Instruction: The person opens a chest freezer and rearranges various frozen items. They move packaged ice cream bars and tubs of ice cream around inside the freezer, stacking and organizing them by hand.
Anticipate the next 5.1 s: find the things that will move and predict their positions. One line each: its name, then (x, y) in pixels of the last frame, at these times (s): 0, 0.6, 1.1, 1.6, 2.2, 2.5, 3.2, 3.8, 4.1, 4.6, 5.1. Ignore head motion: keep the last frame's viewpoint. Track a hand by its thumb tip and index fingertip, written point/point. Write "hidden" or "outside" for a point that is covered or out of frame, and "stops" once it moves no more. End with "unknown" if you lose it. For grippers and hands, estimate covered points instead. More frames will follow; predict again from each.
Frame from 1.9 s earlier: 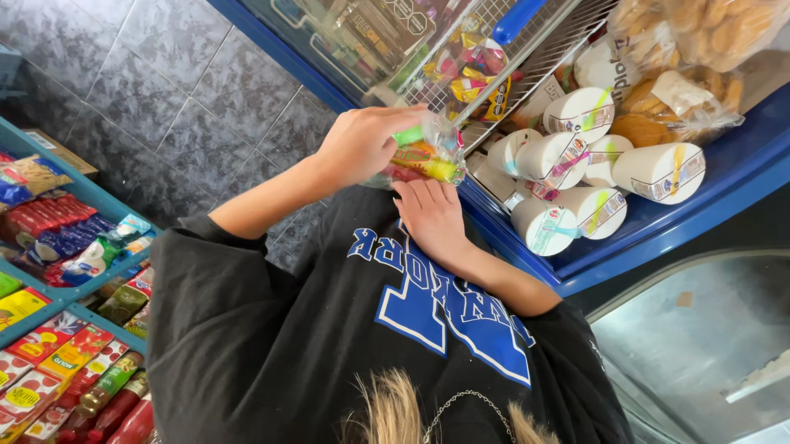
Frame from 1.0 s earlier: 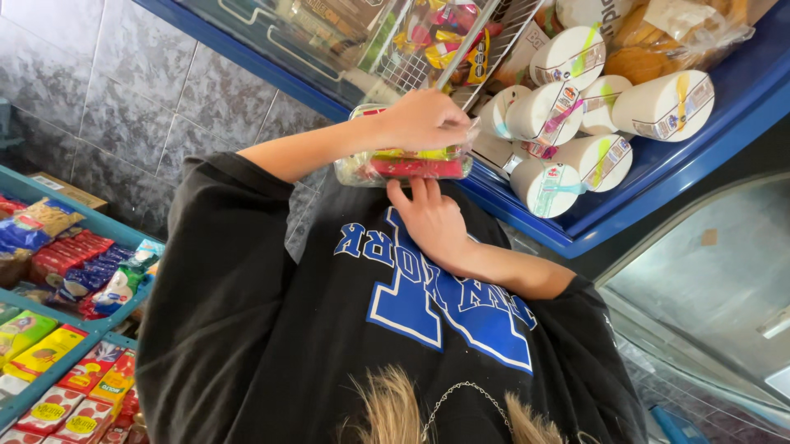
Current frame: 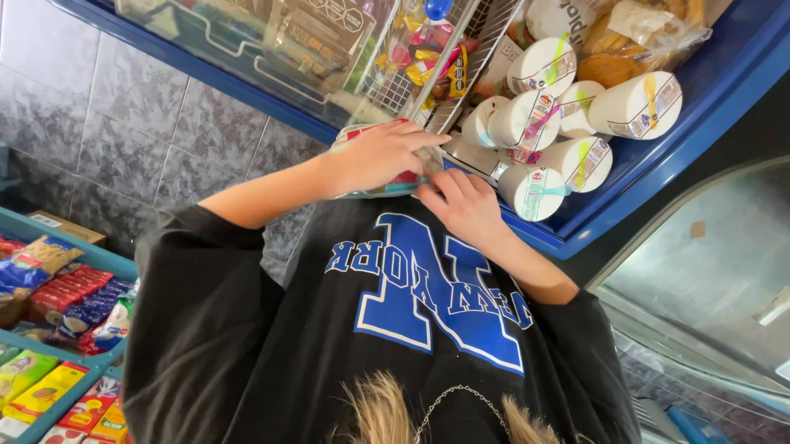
clear bag of colorful ice pops: (389, 163) (389, 149) (398, 136) (391, 139) (375, 162) (375, 165) (375, 149) (386, 161) stops
red ice pop in clear wrapper: hidden hidden hidden (508, 41) (422, 139) (401, 151) (372, 146) hidden hidden hidden hidden
left hand: (425, 170)/(421, 178) (358, 150)/(342, 122) (343, 147)/(367, 144) (356, 142)/(364, 126) (343, 169)/(365, 129) (345, 179)/(378, 128) (352, 158)/(381, 125) (376, 197)/(397, 188) (387, 206)/(381, 177) (377, 196)/(378, 195) (393, 187)/(391, 177)
right hand: (423, 196)/(434, 199) (448, 47)/(462, 33) (459, 30)/(471, 3) (539, 49)/(558, 48) (448, 143)/(486, 115) (438, 152)/(452, 131) (371, 206)/(375, 170) (399, 207)/(397, 202) (387, 192)/(394, 192) (388, 189)/(395, 187) (393, 168)/(399, 172)

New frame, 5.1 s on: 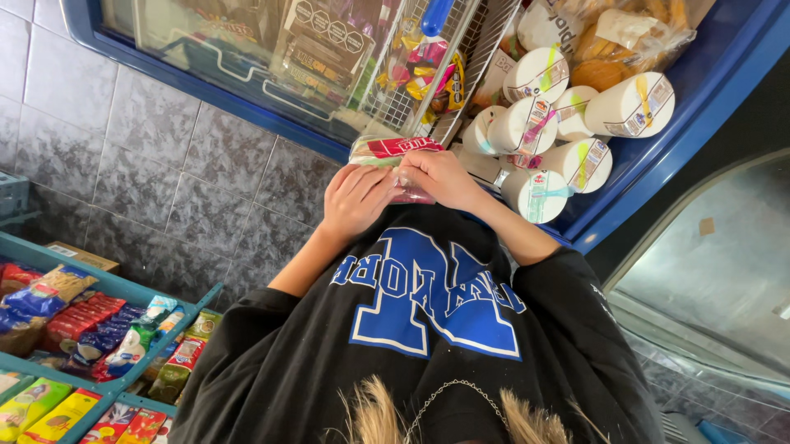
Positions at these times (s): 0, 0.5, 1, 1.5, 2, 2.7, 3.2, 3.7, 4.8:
clear bag of colorful ice pops: (393, 164) (402, 166) (490, 153) (480, 137) (471, 109) (429, 107) (395, 109) stops
left hand: (399, 194)/(396, 184) (370, 218)/(379, 177) (399, 158)/(401, 149) (390, 153)/(393, 149) (412, 173)/(411, 167) (419, 185)/(412, 165) (418, 185)/(412, 164) (413, 179)/(410, 162) (453, 98)/(443, 90)
right hand: (399, 177)/(404, 180) (394, 204)/(404, 196) (544, 180)/(536, 205) (522, 149)/(512, 166) (508, 103)/(505, 127) (455, 102)/(464, 112) (392, 81)/(396, 84) (426, 38)/(426, 31) (553, 100)/(589, 76)

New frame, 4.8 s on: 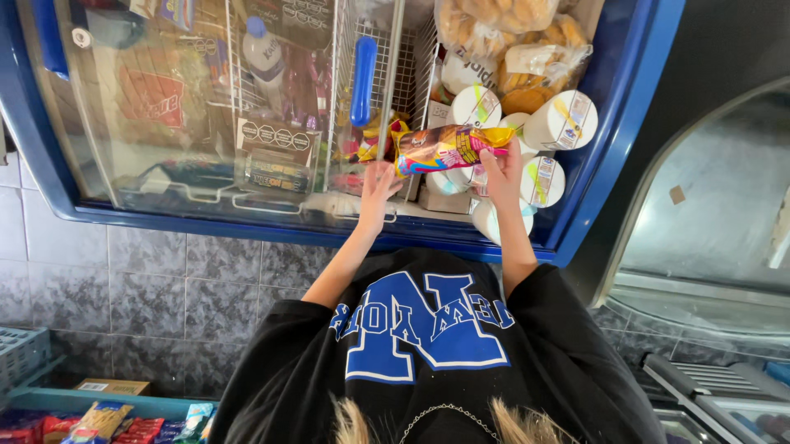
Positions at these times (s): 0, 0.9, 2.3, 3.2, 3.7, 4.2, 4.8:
yellow and pink ice cream cone packet: (451, 148) (448, 167) (455, 178) (524, 157) (529, 169) stops
left hand: (394, 173)/(385, 165) (426, 197)/(413, 168) (443, 208)/(426, 174) (414, 175)/(415, 145) (436, 141)/(401, 132) (427, 140)/(406, 135) (403, 150)/(401, 147)
right hand: (480, 151)/(503, 123) (499, 171)/(518, 155) (482, 222)/(541, 168) (520, 186)/(554, 159) (483, 199)/(487, 184) (474, 205)/(474, 194) (470, 204)/(470, 192)

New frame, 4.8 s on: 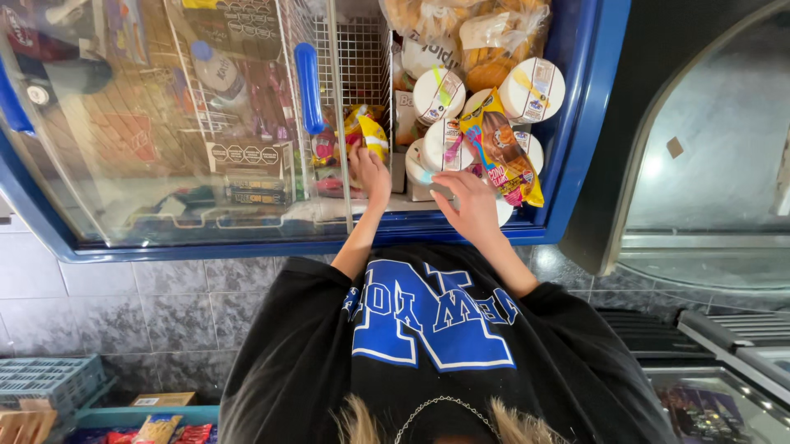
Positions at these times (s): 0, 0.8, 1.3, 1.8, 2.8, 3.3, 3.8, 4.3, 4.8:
yellow and pink ice cream cone packet: (368, 136) (419, 207) (434, 143) outside (504, 30) stops
yellow and pink ice cream cone packet: hidden (361, 150) (361, 150) (361, 150) (359, 112) (360, 116) (388, 150) (414, 202) (427, 200)
left hand: (370, 151)/(368, 148) (418, 194)/(411, 179) (362, 174)/(359, 144) (373, 217)/(381, 208) (374, 134)/(351, 115) (365, 124)/(364, 124) (397, 183)/(390, 187) (389, 259)/(379, 238) (414, 231)/(408, 224)
right hand: (435, 199)/(433, 187) (414, 230)/(418, 194) (437, 208)/(448, 162) outside (460, 212)/(455, 208) (437, 212)/(433, 207) (438, 183)/(417, 193) (439, 181)/(416, 164) (440, 197)/(447, 169)

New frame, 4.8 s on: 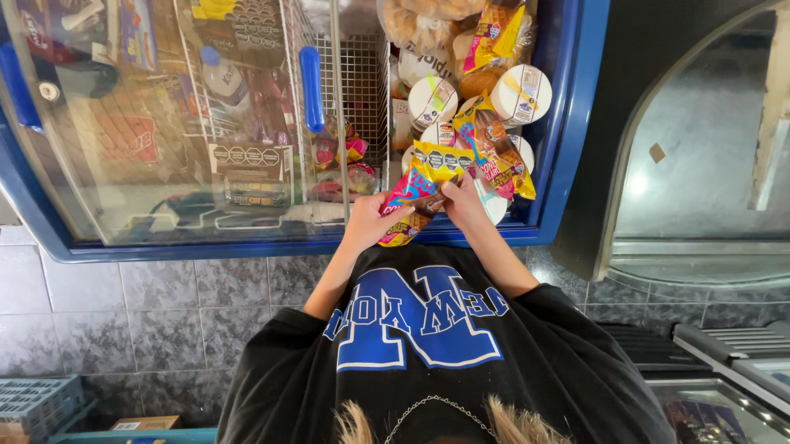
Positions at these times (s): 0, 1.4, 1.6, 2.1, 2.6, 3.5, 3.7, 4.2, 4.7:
yellow and pink ice cream cone packet: (422, 189) (433, 178) (436, 180) (529, 58) (525, 52) stops
yellow and pink ice cream cone packet: (352, 146) (352, 146) (352, 146) (352, 146) (352, 146) (362, 137) (372, 148) (410, 169) (449, 175)
left hand: (410, 219)/(404, 214) (443, 219)/(429, 201) (443, 218)/(429, 198) (408, 208)/(408, 194) (401, 189)/(389, 175) (371, 151)/(374, 146) (383, 166)/(391, 160) (386, 201)/(384, 190) (419, 223)/(401, 187)
right hand: (435, 187)/(441, 162) (436, 185)/(456, 156) (439, 183)/(457, 155) outside outside (575, 145)/(591, 139) (564, 140)/(563, 139) (472, 173)/(445, 168) (483, 174)/(503, 140)

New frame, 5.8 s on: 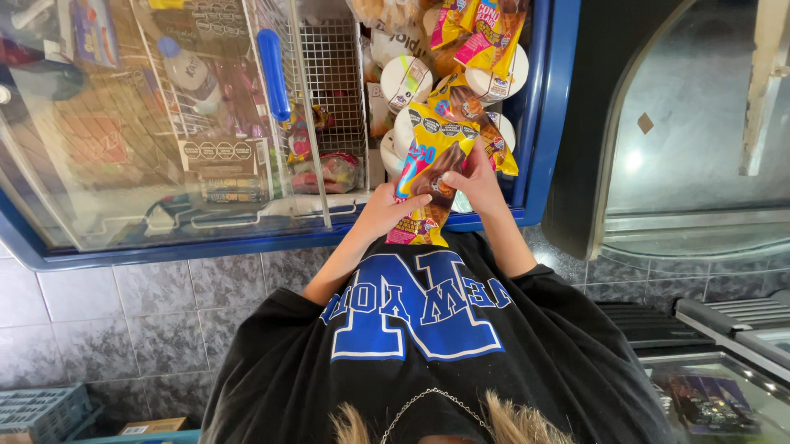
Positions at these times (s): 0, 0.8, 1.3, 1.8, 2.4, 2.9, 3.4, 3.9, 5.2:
yellow and pink ice cream cone packet: (431, 170) (529, 127) (528, 143) stops
yellow and pink ice cream cone packet: (298, 137) (298, 137) (298, 137) (300, 118) (316, 108) (359, 108) (373, 174) (367, 189) (401, 164)
white ice cream tub with teal spoon: (463, 200) (463, 200) (463, 200) (454, 183) (457, 179) (464, 187) stops
left hand: (433, 207)/(426, 203) (399, 212)/(393, 191) (384, 171)/(374, 152) (314, 95)/(296, 69) (317, 98)/(298, 93) (355, 139)/(348, 140) (343, 206)/(338, 205) (332, 184)/(329, 186) (341, 171)/(343, 164)
right hand: (438, 181)/(461, 129) (539, 94)/(565, 76) (589, 107)/(594, 93) (446, 157)/(444, 151) (459, 130)/(455, 129) (434, 140)/(428, 131) (421, 163)/(413, 137) (416, 216)/(409, 186) (456, 167)/(477, 157)

